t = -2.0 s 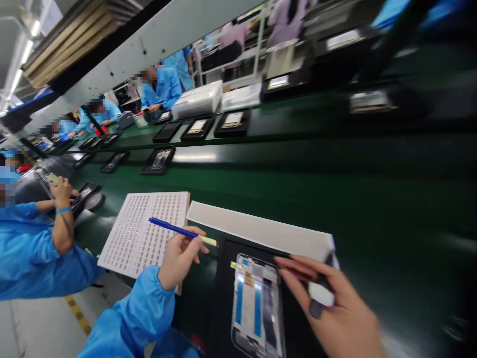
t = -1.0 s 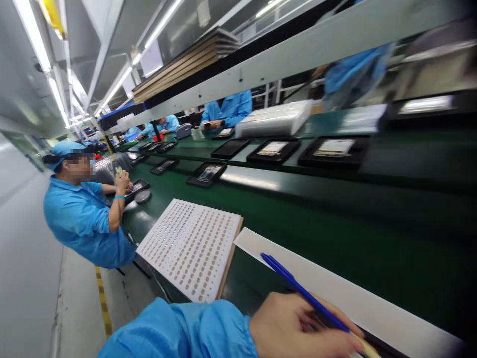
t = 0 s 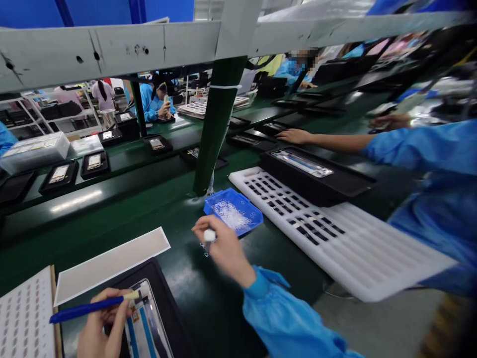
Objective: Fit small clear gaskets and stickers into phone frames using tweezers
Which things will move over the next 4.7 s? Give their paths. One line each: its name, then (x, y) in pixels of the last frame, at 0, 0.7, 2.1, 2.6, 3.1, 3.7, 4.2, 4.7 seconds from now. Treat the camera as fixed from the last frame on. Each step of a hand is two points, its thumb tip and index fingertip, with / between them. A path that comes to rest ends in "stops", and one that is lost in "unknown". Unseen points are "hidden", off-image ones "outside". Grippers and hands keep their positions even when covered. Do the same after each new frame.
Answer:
blue pen-like tool: (95, 306) (114, 288) (87, 305) (143, 313) (141, 310) (177, 267) stops
black tweezers: (208, 239) (158, 273) (156, 275) (154, 270) (158, 264) (194, 229) (183, 234) (182, 237)
left hand: (129, 298)/(119, 292) (127, 287)/(131, 284) (109, 295)/(115, 294) (126, 309)/(137, 291) (121, 308)/(136, 289) (162, 260)/(170, 248) stops
right hand: (199, 230)/(195, 228) (154, 277)/(144, 277) (152, 281)/(142, 281) (151, 287)/(143, 281) (155, 272)/(145, 270) (182, 227)/(184, 230) (172, 234)/(180, 236) (171, 235)/(180, 238)

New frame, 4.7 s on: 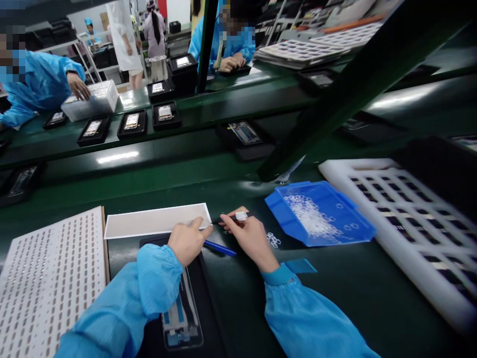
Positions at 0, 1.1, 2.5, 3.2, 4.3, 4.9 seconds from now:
blue pen-like tool: (217, 247) (216, 247) (171, 236) (173, 238) (178, 240) (141, 306)
black tweezers: (231, 219) (233, 218) (199, 246) (198, 245) (195, 250) (211, 247)
left hand: (202, 236)/(211, 226) (199, 235)/(211, 226) (170, 247)/(172, 252) (170, 246)/(172, 253) (173, 247)/(171, 249) (141, 310)/(140, 286)
right hand: (219, 213)/(226, 218) (222, 212)/(228, 217) (183, 242)/(189, 250) (182, 240)/(187, 250) (180, 246)/(187, 252) (198, 239)/(196, 242)

